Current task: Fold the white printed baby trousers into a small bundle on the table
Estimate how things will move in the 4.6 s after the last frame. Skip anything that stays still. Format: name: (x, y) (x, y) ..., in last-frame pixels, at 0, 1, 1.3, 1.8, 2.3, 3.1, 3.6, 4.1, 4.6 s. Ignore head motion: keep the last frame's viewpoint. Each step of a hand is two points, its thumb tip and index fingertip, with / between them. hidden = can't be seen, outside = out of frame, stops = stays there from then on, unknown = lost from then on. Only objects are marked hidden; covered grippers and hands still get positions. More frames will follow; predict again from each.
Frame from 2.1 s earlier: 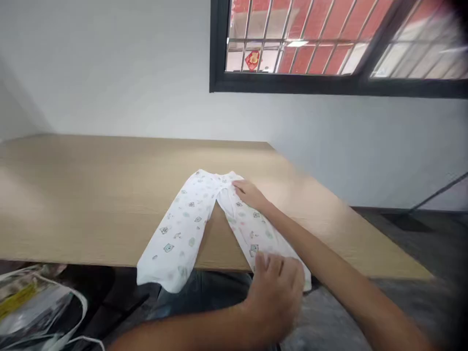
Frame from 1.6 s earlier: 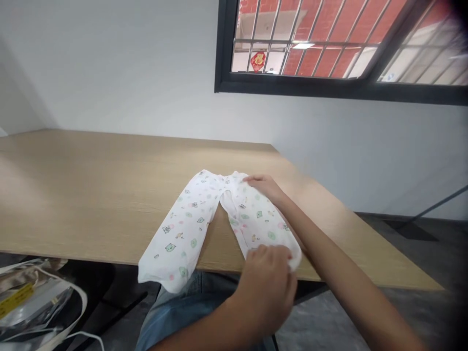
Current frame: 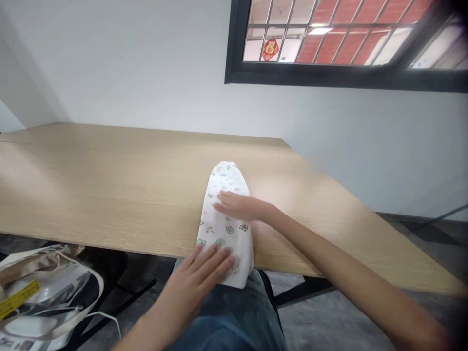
white printed baby trousers: (225, 225) (227, 251) (228, 219) (231, 214) (230, 220) (236, 247) (233, 227) (232, 227) (226, 215)
left hand: (199, 273)/(233, 259) (193, 310)/(205, 294) (219, 177)/(216, 186) (243, 228)/(255, 222) (235, 190)/(242, 179) (209, 255)/(212, 255) (228, 218)/(230, 199) (204, 211)/(201, 198) (216, 217)/(212, 228)
right hand: (214, 207)/(216, 207) (253, 317)/(235, 299) (236, 182)/(232, 183) (215, 276)/(209, 245) (236, 263)/(217, 251) (262, 277)/(247, 250) (240, 221)/(231, 203) (269, 254)/(262, 267) (245, 217)/(237, 211)

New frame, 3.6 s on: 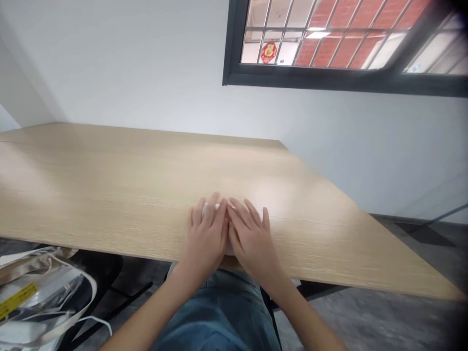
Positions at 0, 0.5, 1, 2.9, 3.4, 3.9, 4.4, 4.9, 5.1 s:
white printed baby trousers: (227, 230) (226, 230) (221, 217) hidden hidden (217, 242) (224, 213) stops
left hand: (222, 220)/(225, 201) (198, 213)/(196, 200) (210, 219)/(206, 230) unknown
right hand: (234, 224)/(225, 206) (262, 257)/(255, 271) (239, 220)/(232, 213) unknown

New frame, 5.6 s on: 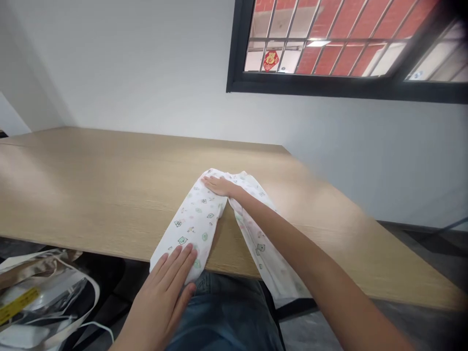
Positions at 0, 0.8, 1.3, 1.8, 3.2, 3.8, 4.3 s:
white printed baby trousers: (221, 214) (230, 211) (230, 213) (195, 224) (230, 229) (229, 228) (231, 261)
left hand: (190, 286)/(198, 254) (338, 304)/(322, 264) (330, 289)/(327, 266) (168, 248)/(169, 228) (217, 288)/(241, 271) (207, 265)/(221, 271) (212, 260)/(219, 253)
right hand: (206, 182)/(201, 179) (248, 188)/(238, 186) (257, 184)/(251, 185) (204, 170)/(203, 174) (214, 194)/(212, 190) (256, 281)/(238, 272) (264, 264)/(234, 240)

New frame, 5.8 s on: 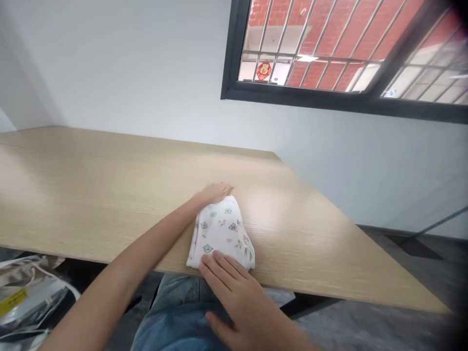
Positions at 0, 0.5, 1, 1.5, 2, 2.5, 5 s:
white printed baby trousers: (221, 232) (218, 236) (222, 238) (221, 236) (221, 239) (220, 240) (210, 246)
left hand: (234, 195)/(235, 189) (195, 293)/(215, 245) (199, 223)/(195, 240) (217, 223)/(219, 209) (185, 232)/(186, 230) (205, 231)/(201, 242) (179, 207)/(186, 209)
right hand: (212, 312)/(198, 267) (236, 288)/(225, 246) (244, 231)/(240, 221) (224, 229)/(218, 215) (263, 274)/(254, 285) (238, 238)/(237, 251) (248, 215)/(235, 212)

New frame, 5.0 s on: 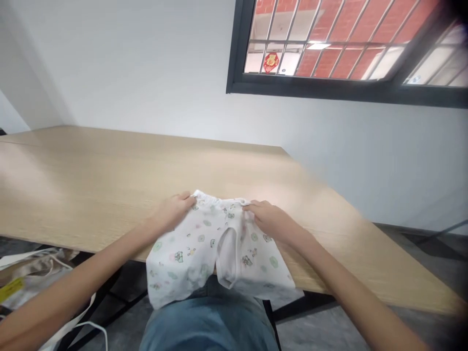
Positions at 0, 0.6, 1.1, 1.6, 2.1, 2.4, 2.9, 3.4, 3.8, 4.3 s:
white printed baby trousers: (218, 244) (226, 215) (226, 217) (221, 214) (227, 213) (227, 215) (227, 215) (203, 222) (205, 229) (229, 236)
left hand: (187, 204)/(193, 207) (206, 185)/(205, 177) (199, 233)/(200, 218) (184, 285)/(182, 258) (319, 269)/(292, 237) (332, 315)/(315, 270) (315, 290)/(319, 265) (186, 247)/(193, 226) (179, 265)/(190, 252) (237, 231)/(235, 216)
right hand: (257, 213)/(243, 210) (253, 188)/(241, 180) (189, 208)/(181, 207) (208, 180)/(205, 177) (246, 209)/(238, 200) (240, 191)/(233, 186) (251, 190)/(261, 195) unknown

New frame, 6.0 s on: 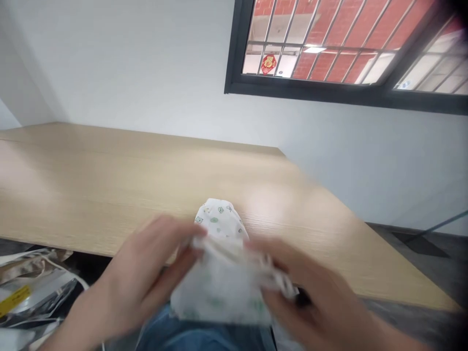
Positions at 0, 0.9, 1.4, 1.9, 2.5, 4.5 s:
white printed baby trousers: (222, 263) (221, 236) (220, 234) (225, 255) (223, 238) hidden
left hand: (191, 245)/(204, 231) (236, 197)/(241, 197) (215, 229)/(216, 226) (196, 263)/(201, 268) (222, 222)/(223, 209) unknown
right hand: (263, 284)/(235, 249) (203, 311)/(196, 264) (231, 258)/(224, 241) (251, 281)/(239, 264) (227, 226)/(219, 214) unknown

